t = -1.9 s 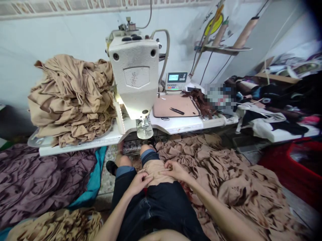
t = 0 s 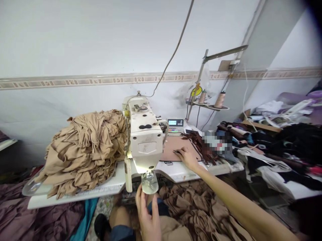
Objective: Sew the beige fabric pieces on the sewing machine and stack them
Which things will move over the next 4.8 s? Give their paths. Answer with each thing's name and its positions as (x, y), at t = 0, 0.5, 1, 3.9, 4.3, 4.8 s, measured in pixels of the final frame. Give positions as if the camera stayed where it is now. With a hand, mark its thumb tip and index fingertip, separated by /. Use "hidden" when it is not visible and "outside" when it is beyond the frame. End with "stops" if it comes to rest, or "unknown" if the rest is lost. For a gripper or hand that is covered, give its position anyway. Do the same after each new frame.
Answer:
metal bobbin case: hidden hidden (157, 207) outside (135, 239) (135, 220)
bobbin wound with thread: hidden hidden hidden hidden (176, 122) (166, 204)
left hand: (151, 197)/(145, 187) (147, 186)/(148, 188) (157, 212)/(158, 211) (140, 240)/(140, 239) (142, 239)/(142, 236) (143, 217)/(141, 214)
right hand: (176, 152)/(176, 152) (161, 187)/(157, 192) (163, 203)/(155, 205) unknown

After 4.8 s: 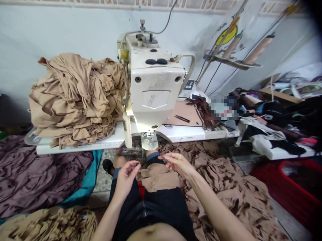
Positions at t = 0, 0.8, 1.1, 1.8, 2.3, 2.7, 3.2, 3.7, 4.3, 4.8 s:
metal bobbin case: (133, 167) (143, 168) (139, 169) (139, 174) (139, 174) (140, 173) (139, 172) (138, 172) (139, 175) (142, 180)
bobbin wound with thread: (161, 157) (148, 168) (147, 167) (143, 173) (140, 173) (142, 169) (139, 171) (139, 173) (139, 175) (142, 180)
left hand: (140, 166)/(138, 163) (146, 170)/(144, 164) (142, 171)/(140, 166) (141, 177)/(140, 172) (140, 177)/(139, 172) (140, 174)/(139, 169) (139, 173)/(138, 167) (139, 174)/(138, 168) (141, 178)/(140, 170) (144, 181)/(142, 178)
right hand: (165, 157)/(162, 157) (148, 166)/(148, 168) (148, 165)/(146, 166) (144, 172)/(143, 176) (141, 171)/(142, 180) (143, 169)/(140, 173) (141, 169)/(140, 179) (141, 173)/(139, 183) (145, 170)/(144, 175) (141, 172)/(142, 176)

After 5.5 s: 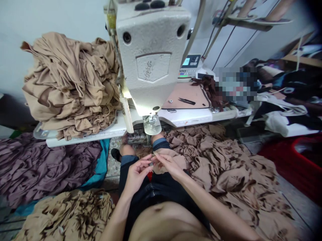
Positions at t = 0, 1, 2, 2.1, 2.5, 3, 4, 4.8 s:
metal bobbin case: (151, 165) (155, 165) (146, 148) (146, 148) (146, 147) (147, 148) (149, 154) (150, 160)
left hand: (152, 167)/(152, 164) (156, 167)/(158, 165) (146, 149)/(145, 146) (146, 149)/(145, 145) (146, 148)/(145, 144) (147, 150)/(146, 146) (148, 156)/(149, 150) (150, 161)/(150, 163)
right hand: (156, 153)/(153, 161) (154, 151)/(152, 155) (151, 147)/(148, 151) (152, 147)/(148, 152) (152, 147)/(148, 152) (152, 148)/(148, 153) (164, 146)/(161, 152) (149, 166)/(146, 158)

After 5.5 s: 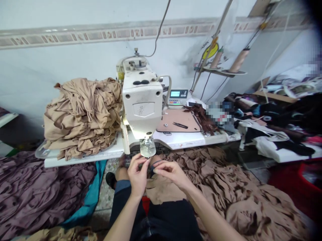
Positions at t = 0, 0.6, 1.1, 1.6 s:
empty metal bobbin: (166, 125) (163, 124) (165, 114) (147, 50)
left hand: (148, 160)/(146, 160) (146, 152)/(147, 154) (145, 152)/(146, 152) (148, 153)/(147, 157)
right hand: (156, 171)/(155, 170) (164, 126)/(164, 127) (166, 116)/(168, 115) (146, 49)/(147, 51)

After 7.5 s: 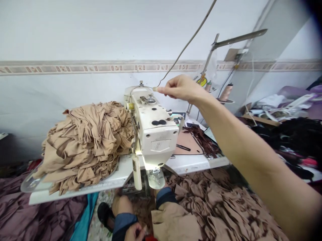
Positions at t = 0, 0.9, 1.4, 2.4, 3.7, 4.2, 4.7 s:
beige fabric piece: (176, 223) (183, 235) (183, 240) (164, 223) (156, 201) (158, 208) outside
right hand: (153, 91)/(168, 94) (179, 209)/(181, 211) (176, 233)/(177, 235) (165, 190)/(166, 197) (169, 193)/(168, 202) (151, 204)/(150, 203) outside

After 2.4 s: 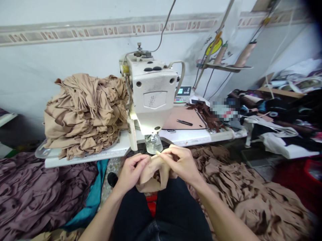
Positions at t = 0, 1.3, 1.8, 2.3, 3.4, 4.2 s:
beige fabric piece: (155, 173) (150, 160) (152, 164) (168, 207) (158, 193) (153, 174)
left hand: (148, 159)/(152, 162) (137, 148)/(135, 150) (141, 157)/(141, 160) (163, 195)/(158, 198) (151, 179)/(151, 177) (145, 150)/(143, 155)
right hand: (161, 153)/(162, 159) (166, 158)/(165, 165) (147, 165)/(147, 165) (160, 214)/(174, 207) (162, 176)/(164, 181) (161, 148)/(165, 154)

